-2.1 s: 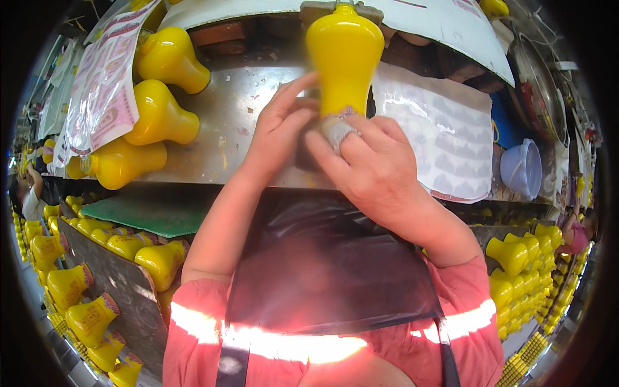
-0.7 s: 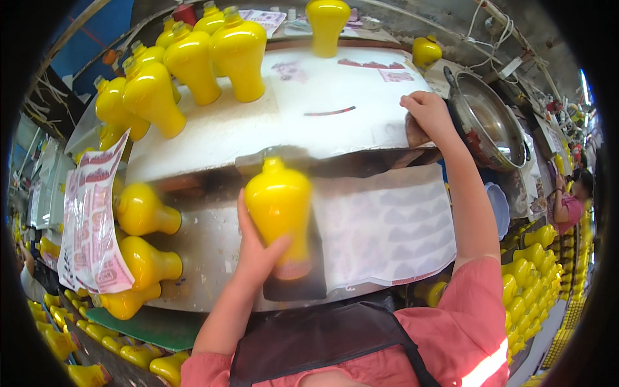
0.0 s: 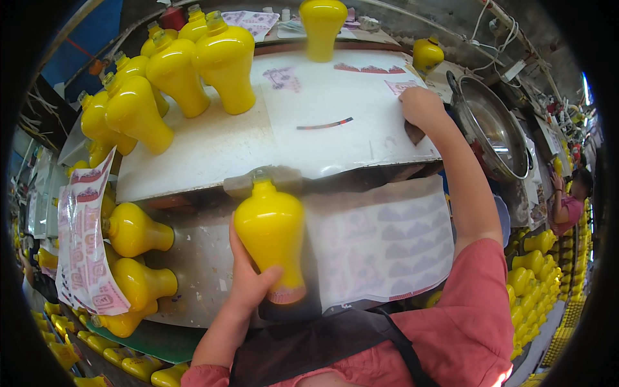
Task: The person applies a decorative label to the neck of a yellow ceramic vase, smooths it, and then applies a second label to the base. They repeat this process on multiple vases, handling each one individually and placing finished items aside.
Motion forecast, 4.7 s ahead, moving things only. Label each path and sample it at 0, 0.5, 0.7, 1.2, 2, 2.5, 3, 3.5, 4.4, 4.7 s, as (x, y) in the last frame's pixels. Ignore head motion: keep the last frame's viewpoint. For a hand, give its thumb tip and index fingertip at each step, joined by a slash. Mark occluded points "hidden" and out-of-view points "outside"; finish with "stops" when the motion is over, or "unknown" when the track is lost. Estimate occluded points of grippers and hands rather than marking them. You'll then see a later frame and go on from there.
flat brown scraper: (414, 132) (437, 106) (481, 127) (421, 113) (427, 157) (416, 197) (409, 189) (411, 196) (336, 256) (315, 270)
pink decal with calligraphy: (398, 88) (398, 88) (398, 88) (402, 90) (421, 107) (405, 141) (402, 150) (310, 246) (269, 249) (262, 253)
left hand: (277, 268)/(239, 213) (274, 264)/(238, 212) (273, 264)/(239, 213) (270, 263)/(236, 214) (268, 261)/(237, 211) (269, 256)/(236, 209) (274, 250)/(239, 203) (277, 244)/(249, 197) (277, 234)/(241, 190) (291, 255)/(238, 206)
right hand: (408, 102)/(405, 103) (440, 85)/(442, 87) (480, 112)/(483, 115) (408, 91)/(404, 87) (425, 121)/(416, 111) (407, 158)/(396, 145) (401, 160)/(401, 142) (365, 156)/(363, 164) (308, 277)/(289, 271) (294, 232)/(274, 206)

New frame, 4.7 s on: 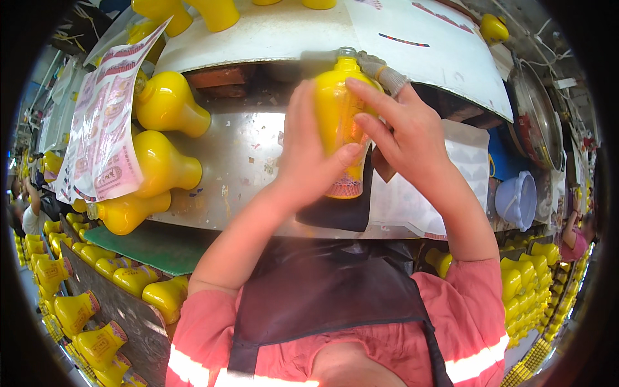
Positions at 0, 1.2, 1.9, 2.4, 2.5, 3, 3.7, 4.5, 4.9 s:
flat brown scraper: (382, 165) (381, 188) (380, 168) (378, 170) (382, 176) (390, 197) (375, 204) (377, 203) (381, 170)
left hand: (355, 147)/(307, 84) (329, 145)/(302, 95) (347, 130)/(330, 73) (348, 137)/(322, 75) (341, 143)/(310, 82) (322, 149)/(305, 105) (336, 149)/(307, 102) (335, 150)/(304, 101) (355, 147)/(317, 77)
right hand: (368, 120)/(356, 84) (360, 149)/(383, 85) (370, 115)/(363, 78) (360, 119)/(358, 72) (363, 126)/(371, 72) (365, 152)/(380, 104) (355, 149)/(370, 108) (360, 145)/(375, 107) (359, 111)/(379, 69)

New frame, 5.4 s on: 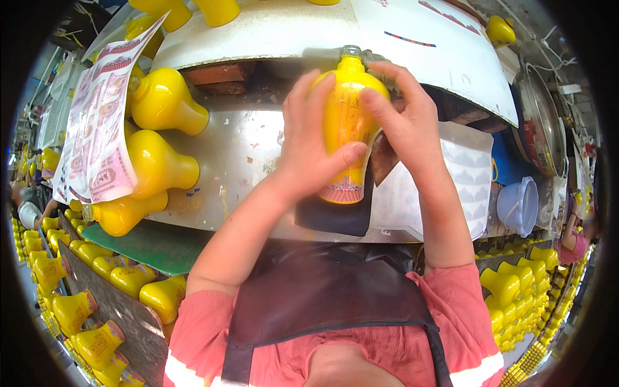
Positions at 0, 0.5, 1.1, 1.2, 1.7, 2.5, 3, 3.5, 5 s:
flat brown scraper: (383, 160) (387, 167) (397, 104) (371, 109) (385, 174) (383, 199) (382, 192) (384, 109) (375, 174)
left hand: (361, 150)/(327, 78) (362, 152)/(331, 80) (360, 148)/(328, 76) (355, 143)/(320, 73) (325, 146)/(302, 99) (330, 148)/(302, 98) (324, 141)/(301, 96) (342, 152)/(297, 87) (338, 74)/(330, 69)
right hand: (366, 99)/(372, 74) (364, 118)/(355, 81) (405, 81)/(389, 73) (387, 111)/(381, 93) (390, 165)/(384, 151) (356, 160)/(361, 118) (369, 145)/(364, 118) (378, 116)/(393, 96) (352, 121)/(361, 79)

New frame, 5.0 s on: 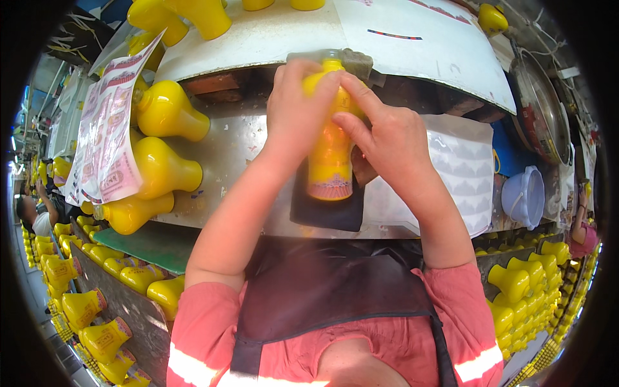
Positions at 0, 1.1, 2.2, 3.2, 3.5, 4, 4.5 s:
flat brown scraper: (363, 168) (364, 168) (373, 166) hidden hidden (347, 168) (375, 166)
left hand: (322, 75)/(317, 71) (321, 87)/(317, 70) (325, 78)/(318, 73) (309, 72)/(323, 68) (334, 84)/(325, 70) (306, 76)/(317, 68) (315, 120)/(291, 85)
right hand: (337, 119)/(343, 78) (338, 116)/(341, 71) (363, 104)/(363, 71) (355, 170)/(339, 161) (336, 184)/(323, 179) (361, 178)/(360, 181) (379, 172)/(375, 161)

